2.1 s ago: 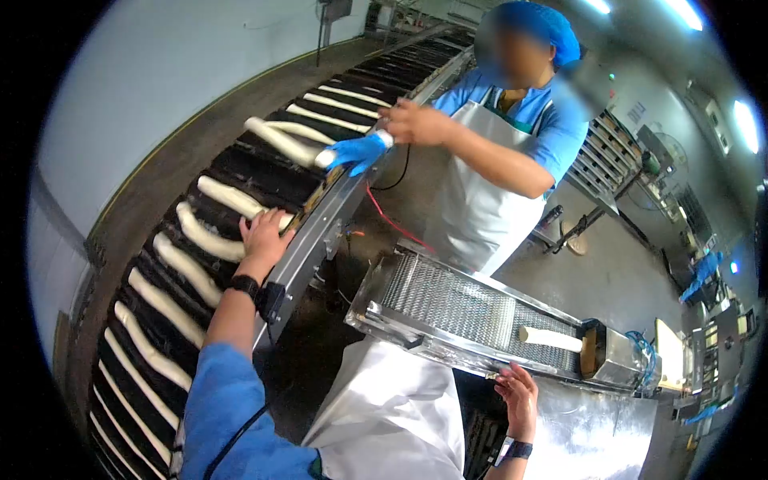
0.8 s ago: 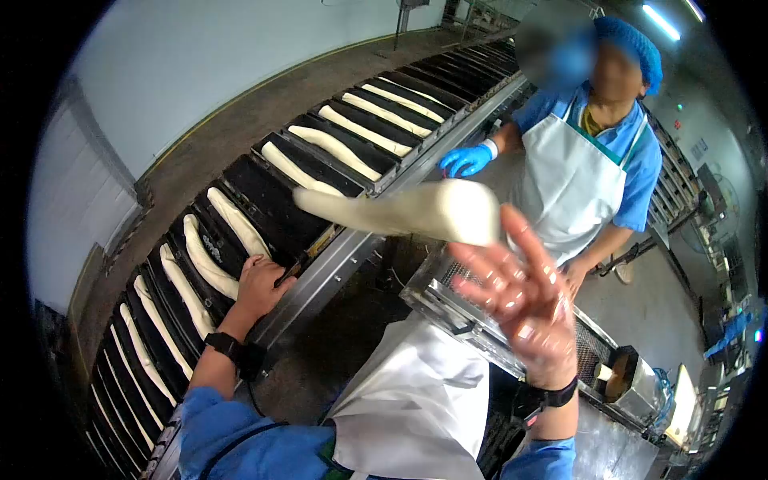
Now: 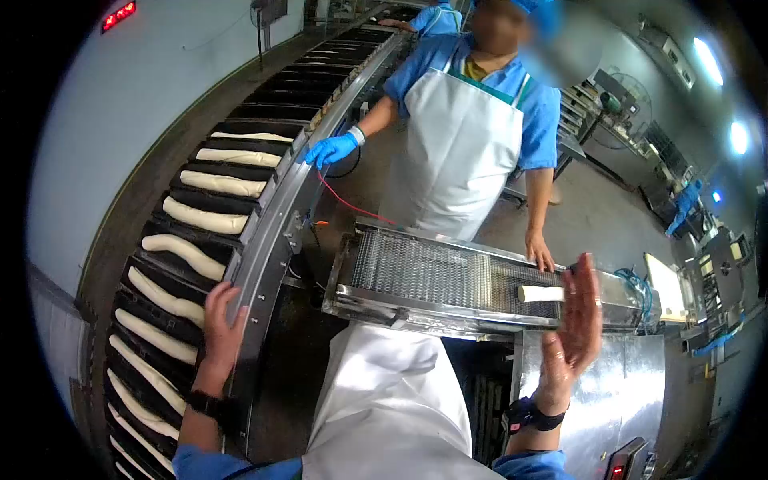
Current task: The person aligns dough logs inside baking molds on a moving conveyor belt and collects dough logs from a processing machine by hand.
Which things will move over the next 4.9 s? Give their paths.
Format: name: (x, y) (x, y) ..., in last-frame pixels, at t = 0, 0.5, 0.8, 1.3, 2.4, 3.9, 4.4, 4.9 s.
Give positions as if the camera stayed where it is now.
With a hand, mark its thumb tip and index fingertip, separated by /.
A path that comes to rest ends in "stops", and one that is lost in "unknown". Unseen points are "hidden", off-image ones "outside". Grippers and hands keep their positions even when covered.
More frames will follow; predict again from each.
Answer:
pale dough log: hidden hidden hidden (532, 239) (532, 239) (323, 89) (261, 127) (261, 127)
left hand: (240, 310)/(235, 293) (274, 238)/(273, 220) (280, 215)/(280, 201) (297, 198)/(297, 185) (302, 185)/(302, 173) stops
right hand: (547, 329)/(589, 267) (453, 234)/(469, 204) (482, 296)/(513, 283) (485, 276)/(519, 263) (490, 255)/(510, 249) (370, 66)/(372, 54) (465, 237)/(483, 228) (480, 264)/(515, 261)

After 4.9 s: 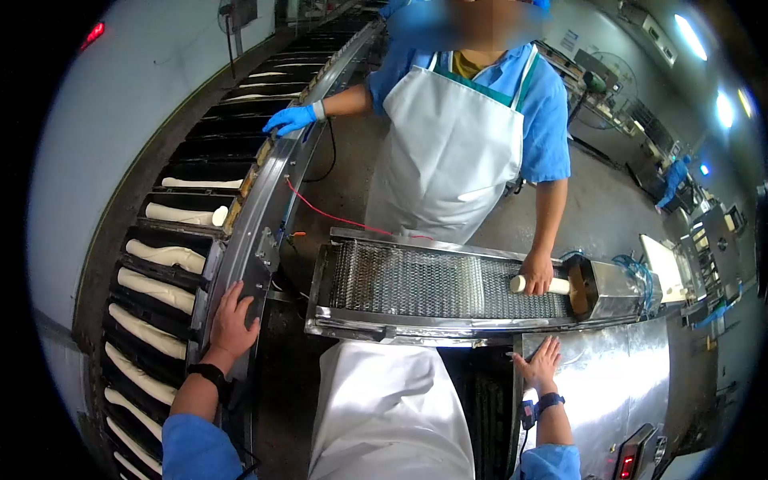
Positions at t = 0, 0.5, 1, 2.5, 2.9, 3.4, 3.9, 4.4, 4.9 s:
pale dough log: hidden hidden hidden (569, 299) (540, 291) (522, 291) (502, 287) (247, 87) (230, 133)

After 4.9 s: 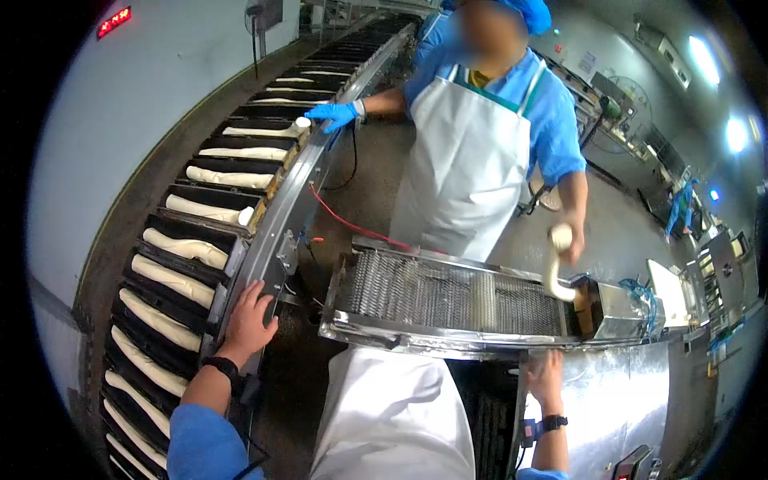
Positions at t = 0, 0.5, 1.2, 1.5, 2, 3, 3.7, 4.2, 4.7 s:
pale dough log: (210, 212) (210, 212) (210, 212) (210, 212) (210, 212) (196, 224) (231, 160) (231, 160) hidden
pale dough log: hidden hidden hidden (554, 266) (554, 266) (507, 220) (512, 239) (542, 300) (527, 222)
left hand: (273, 319)/(268, 297) (270, 317)/(266, 296) (272, 296)/(270, 275) (277, 276)/(275, 257) (292, 241)/(290, 223) (211, 233)/(194, 226) (317, 175)/(328, 160) (323, 171)/(330, 161) (325, 163)/(331, 153)
right hand: (526, 377)/(550, 351) (545, 370)/(567, 362) (529, 342)/(559, 337) (527, 332)/(557, 329) (530, 314)/(558, 312) (492, 243)/(493, 238) (552, 303)/(552, 305) (542, 318)/(566, 320) (517, 262)/(530, 249)

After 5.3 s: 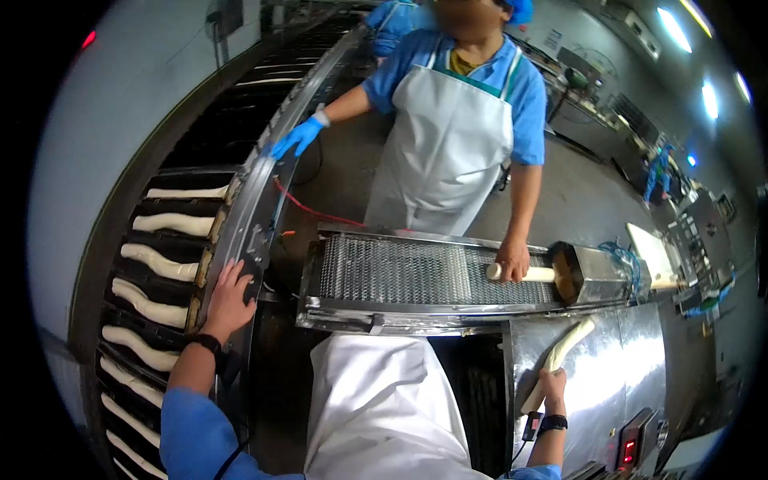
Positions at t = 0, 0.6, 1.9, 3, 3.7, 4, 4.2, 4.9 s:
pale dough log: (556, 360) (316, 102) (187, 184) (138, 262) (142, 204) stops
pale dough log: hidden hidden (528, 226) (210, 49) (148, 248) (147, 253) (141, 250) (122, 261)
left hand: (251, 302)/(249, 279) (263, 245)/(263, 225) (265, 216)/(266, 201) (154, 259)/(137, 264) (171, 233)/(157, 234) (166, 249)/(162, 243) (171, 254)/(158, 234) (194, 221)/(183, 187)
right hand: (546, 371)/(552, 370) (379, 88)/(352, 85) (509, 251)/(519, 230) (449, 64)/(425, 61) (447, 249)/(448, 230) (499, 279)/(513, 263) (519, 290)/(540, 286) (517, 278)/(530, 284)

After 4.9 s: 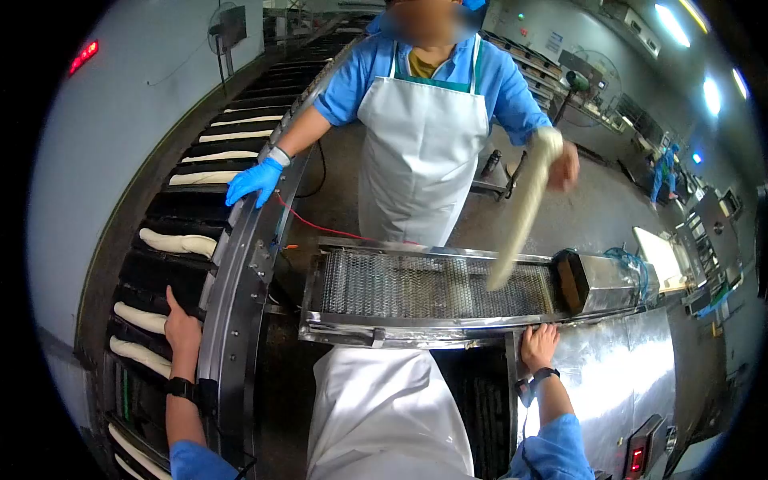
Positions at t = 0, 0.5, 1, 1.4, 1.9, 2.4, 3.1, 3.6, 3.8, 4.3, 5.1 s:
pale dough log: hidden hidden hidden (553, 286) (544, 286) (506, 274) (120, 316) stops
left hand: (184, 321)/(163, 286) (180, 315)/(160, 278) (174, 322)/(155, 285) (168, 352)/(147, 313) (169, 391)/(142, 364) (165, 377)/(144, 366) (149, 321)/(130, 307) (222, 291)/(224, 271) (218, 285)/(218, 265) stops
right hand: (528, 327)/(541, 328) (527, 329)/(533, 324) (543, 306)/(556, 297) (542, 304)/(553, 282) (539, 292)/(542, 286) (522, 256)/(531, 230) (379, 319)/(382, 271) (482, 372)/(522, 339) (482, 349)/(518, 320) (480, 310)/(518, 300) (481, 307)/(519, 297)

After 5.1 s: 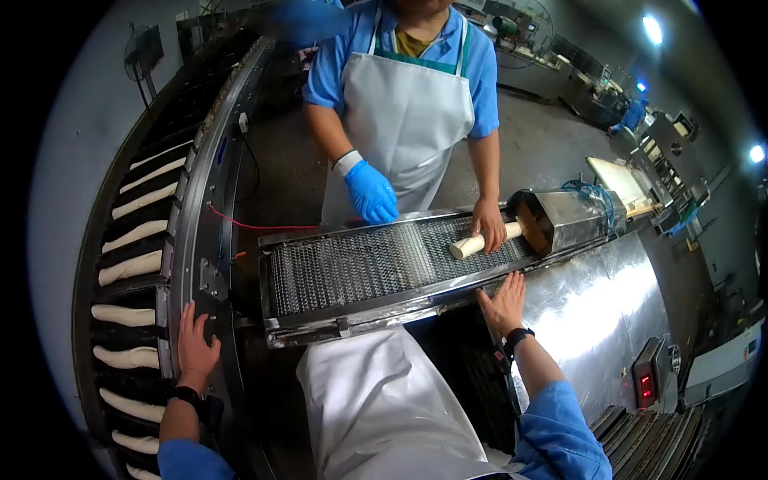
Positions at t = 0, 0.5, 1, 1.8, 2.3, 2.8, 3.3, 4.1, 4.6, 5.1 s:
pale dough log: hidden hidden hidden (492, 246) (492, 246) (483, 243) (491, 251) (590, 369) (593, 353) (595, 336)
right hand: (481, 291)/(514, 273) (480, 292)/(514, 274) (479, 292)/(513, 273) (479, 291)/(513, 273) (487, 283)/(509, 268) (438, 268)/(436, 247) (437, 279)/(441, 262) (582, 357)/(599, 362) unknown

